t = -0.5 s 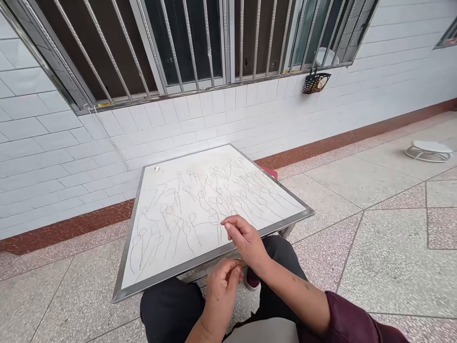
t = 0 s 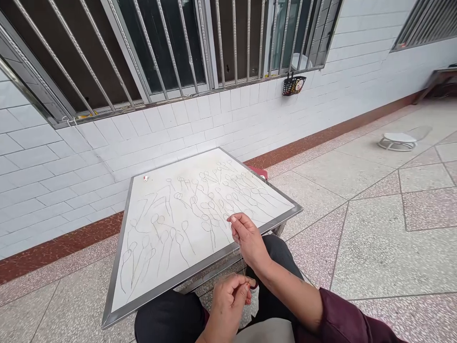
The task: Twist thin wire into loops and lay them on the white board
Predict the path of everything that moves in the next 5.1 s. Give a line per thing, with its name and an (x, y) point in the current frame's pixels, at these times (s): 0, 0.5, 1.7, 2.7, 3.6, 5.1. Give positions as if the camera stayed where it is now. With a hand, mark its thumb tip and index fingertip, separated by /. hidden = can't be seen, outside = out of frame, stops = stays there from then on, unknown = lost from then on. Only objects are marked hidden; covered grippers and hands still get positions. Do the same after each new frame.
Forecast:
thin wire strand: (240, 250) (251, 261) (250, 264) (224, 243) (221, 242) (214, 249)
left hand: (248, 283)/(259, 289) (178, 246)/(182, 240) (201, 250)/(210, 247) (197, 256)/(202, 269) (199, 253)/(204, 248) (183, 248)/(183, 237)
right hand: (231, 217)/(229, 222) (232, 224)/(230, 231) (225, 232)/(226, 240) (220, 237)/(222, 246) (219, 238)/(221, 245) (214, 248)/(213, 251)

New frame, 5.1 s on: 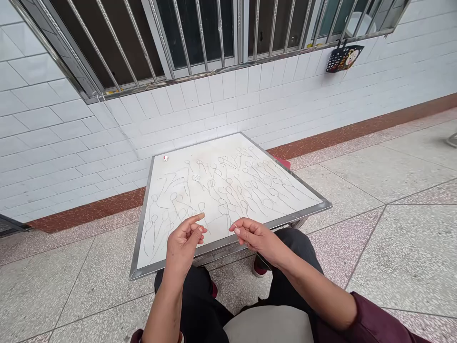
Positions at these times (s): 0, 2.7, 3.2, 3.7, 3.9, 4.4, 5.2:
thin wire strand: (233, 231) (205, 180) (204, 189) (172, 210) (165, 209) (170, 208) (187, 213)
right hand: (233, 229)/(231, 232) (203, 182)/(205, 180) (205, 190)/(204, 193) (174, 211)/(173, 214) (164, 211)/(165, 209) (168, 211)/(170, 208) (187, 212)/(187, 215)

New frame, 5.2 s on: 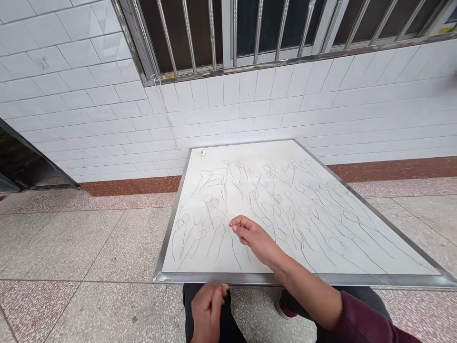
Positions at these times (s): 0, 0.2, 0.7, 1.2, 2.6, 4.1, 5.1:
thin wire strand: (231, 226) (249, 259) (281, 293) (301, 305) (316, 323) (300, 335) outside
left hand: (219, 288)/(230, 291) (209, 252)/(208, 241) (271, 284)/(264, 269) (298, 306)/(281, 273) (322, 336)/(306, 290) (254, 308)/(254, 272) outside/(305, 314)
right hand: (233, 226)/(231, 229) (252, 259)/(250, 262) (287, 313)/(282, 291) (309, 325)/(298, 295) (330, 325)/(312, 318) (327, 336)/(307, 330) outside

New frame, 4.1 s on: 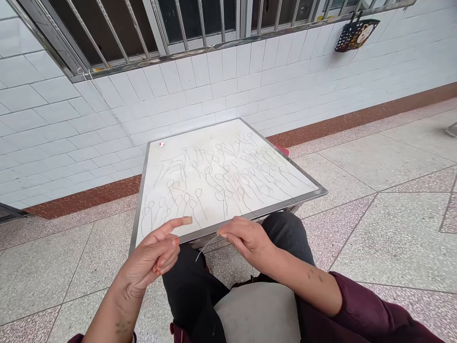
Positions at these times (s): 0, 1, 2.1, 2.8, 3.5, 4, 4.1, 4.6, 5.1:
thin wire strand: (211, 240) (211, 251) (217, 236) (219, 234) (223, 231) (226, 229) (225, 230) (226, 229) (230, 227)
left hand: (181, 235)/(190, 219) (211, 250)/(218, 229) (218, 234)/(221, 212) (218, 232)/(218, 209) (225, 228)/(227, 207) (221, 230)/(226, 205) (220, 230)/(229, 207) (222, 227)/(225, 201) (223, 228)/(234, 205)
right hand: (224, 234)/(217, 236) (217, 249)/(212, 254) (223, 236)/(219, 242) (223, 235)/(222, 235) (230, 235)/(225, 237) (232, 232)/(229, 236) (230, 230)/(227, 236) (230, 234)/(225, 233) (235, 233)/(232, 231)

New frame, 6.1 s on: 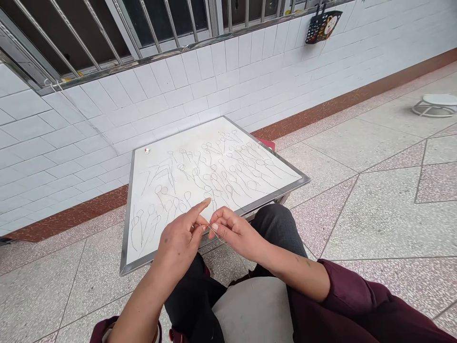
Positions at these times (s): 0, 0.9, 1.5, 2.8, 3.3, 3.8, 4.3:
thin wire strand: (213, 231) (211, 231) (210, 228) (202, 229) (205, 228) (209, 228) (205, 229)
left hand: (202, 223)/(210, 201) (203, 225)/(212, 206) (204, 222)/(211, 204) (195, 217)/(200, 198) (170, 210)/(170, 192) (205, 230)/(202, 216) (200, 226)/(197, 220)
right hand: (210, 226)/(211, 228) (208, 233)/(216, 238) (210, 229)/(215, 235) (213, 235)/(203, 234) (214, 230)/(207, 232) (208, 232)/(206, 243) (208, 235)/(206, 236)

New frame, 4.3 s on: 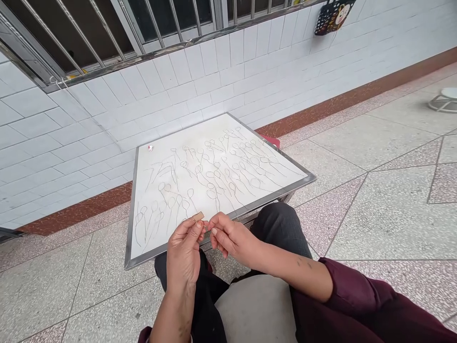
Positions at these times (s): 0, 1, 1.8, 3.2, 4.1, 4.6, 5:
thin wire strand: (207, 227) (206, 231) (206, 229) (203, 236) (182, 251) (197, 236) (199, 227)
left hand: (203, 223)/(199, 218) (201, 227)/(202, 222) (201, 225)/(200, 220) (188, 222)/(187, 219) (152, 224)/(149, 221) (183, 222)/(181, 215) (205, 227)/(190, 208)
right hand: (210, 232)/(209, 233) (208, 236)/(211, 241) (207, 233)/(207, 238) (209, 245)/(208, 247) (218, 270)/(223, 279) (203, 245)/(204, 250) (199, 228)/(198, 227)

